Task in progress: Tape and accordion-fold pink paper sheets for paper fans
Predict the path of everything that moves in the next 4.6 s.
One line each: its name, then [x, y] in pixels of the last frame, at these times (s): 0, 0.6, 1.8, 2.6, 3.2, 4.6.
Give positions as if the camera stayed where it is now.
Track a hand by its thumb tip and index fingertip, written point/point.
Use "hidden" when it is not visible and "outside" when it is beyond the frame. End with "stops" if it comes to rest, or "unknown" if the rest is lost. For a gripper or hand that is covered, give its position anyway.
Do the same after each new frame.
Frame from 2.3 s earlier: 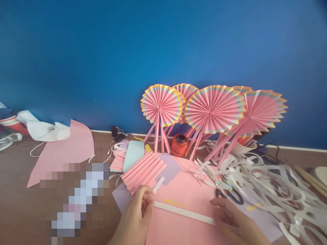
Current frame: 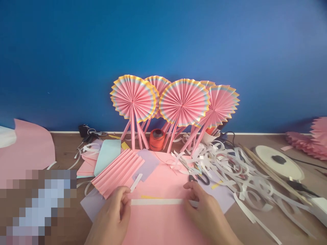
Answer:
pink paper sheet: [157, 226] [163, 234] outside [179, 234] [176, 228] [183, 233]
black-handled scissors: [196, 176] [196, 176] [196, 176] [194, 177] [208, 182] [202, 195]
white tape strip: [157, 201] [159, 201] [179, 201] [165, 193] [155, 187] [148, 207]
left hand: [125, 201]/[128, 194] [124, 202]/[130, 197] [177, 203]/[174, 211] [181, 192]/[173, 199] [175, 177]/[172, 186] [173, 179]/[165, 181]
right hand: [190, 202]/[185, 191] [196, 199]/[190, 194] [189, 205]/[187, 192] [201, 180]/[195, 176] [216, 189]/[210, 183] [195, 208]/[190, 193]

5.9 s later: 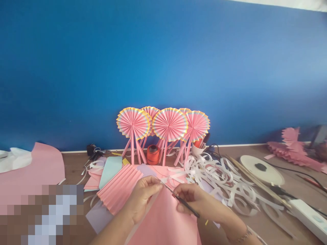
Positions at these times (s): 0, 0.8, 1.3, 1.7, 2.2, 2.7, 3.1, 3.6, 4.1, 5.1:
pink paper sheet: [166, 221] [164, 221] [161, 225] [169, 235] [168, 239] [176, 240] outside [164, 240] [161, 243] [159, 243]
black-handled scissors: [181, 200] [180, 200] [194, 187] [197, 198] stops
white tape strip: [145, 211] [144, 211] [138, 211] [148, 208] [162, 207] [165, 220] [160, 215] [157, 203] [171, 202] [170, 203]
left hand: [164, 187]/[159, 188] [165, 186]/[160, 187] [165, 189]/[161, 191] [185, 206]/[188, 207] [171, 206]/[175, 193] outside/[163, 244] [153, 239]/[160, 237] [138, 206]/[133, 214] [144, 208]/[141, 212] [143, 214]/[144, 216]
right hand: [176, 210]/[174, 202] [175, 211]/[175, 203] [204, 196]/[198, 188] [203, 202]/[198, 190] [196, 214]/[183, 202] [197, 216]/[200, 223] [182, 224]/[176, 219] [183, 203]/[180, 204] [146, 206]/[143, 214] [151, 209]/[144, 217]

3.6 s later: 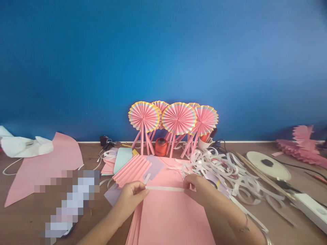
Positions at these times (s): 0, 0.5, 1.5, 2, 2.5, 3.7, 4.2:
white tape strip: [166, 189] [180, 187] [179, 188] [182, 189] [182, 191] [257, 156] hidden
left hand: [150, 189]/[146, 195] [155, 190]/[153, 195] [155, 196]/[156, 198] [157, 195]/[156, 199] [158, 196]/[156, 200] [150, 184]/[148, 189] [151, 192]/[152, 196]
right hand: [190, 190]/[188, 191] [157, 189]/[154, 196] [161, 192]/[156, 198] [161, 193]/[157, 200] [161, 192]/[158, 201] [263, 154]/[257, 151] [156, 183]/[158, 173]

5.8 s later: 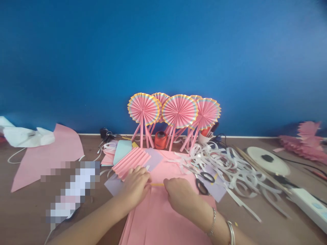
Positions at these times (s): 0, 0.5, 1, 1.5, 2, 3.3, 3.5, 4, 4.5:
thin yellow paper strip: [157, 184] [159, 179] [158, 176] [160, 177] [161, 178] [158, 190] stops
left hand: [148, 184]/[150, 185] [146, 180]/[148, 182] [145, 174]/[149, 179] [145, 176]/[149, 178] [146, 167]/[148, 175] [144, 188]/[145, 192] stops
right hand: [176, 193]/[169, 193] [172, 191]/[170, 197] [172, 187]/[166, 190] [171, 177]/[168, 181] [175, 178]/[170, 184] [173, 189]/[168, 187] stops

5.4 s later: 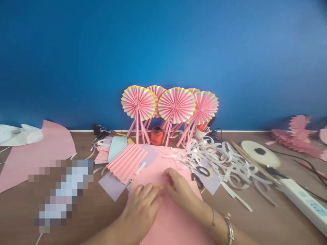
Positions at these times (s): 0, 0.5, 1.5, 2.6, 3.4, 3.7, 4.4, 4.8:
thin yellow paper strip: [154, 187] [146, 187] stops
short yellow paper strip: [211, 170] [211, 170] hidden hidden [220, 163] [174, 175] [165, 183] [165, 185]
left hand: [153, 204]/[162, 200] [148, 205]/[159, 200] [165, 217]/[168, 211] [165, 217]/[168, 210] [160, 223]/[167, 210] [158, 227]/[165, 211] [161, 211]/[164, 211] [158, 219]/[163, 214]
right hand: [172, 187]/[164, 179] [215, 149]/[211, 151] [218, 169]/[213, 171] [216, 172]/[215, 177] [222, 159]/[217, 158] [180, 177]/[179, 184] [174, 183]/[164, 184] [174, 184]/[168, 175]

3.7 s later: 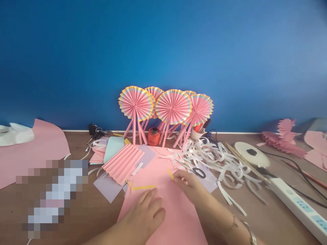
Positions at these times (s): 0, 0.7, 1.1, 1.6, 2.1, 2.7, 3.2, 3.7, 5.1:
short yellow paper strip: [171, 175] [162, 184] stops
left hand: [154, 228]/[161, 212] [157, 212]/[161, 212] [155, 220]/[159, 215] [153, 221]/[160, 216] [153, 220]/[161, 215] [154, 223]/[161, 214] [154, 223]/[161, 214] [155, 224]/[162, 214] [130, 142]/[128, 137]
right hand: [177, 177]/[176, 184] [171, 184]/[161, 185] [171, 185]/[165, 176] [171, 184]/[164, 176] [172, 186]/[163, 176] [175, 185]/[166, 176] [175, 186]/[166, 177] [174, 186]/[166, 177] [197, 176]/[192, 170]

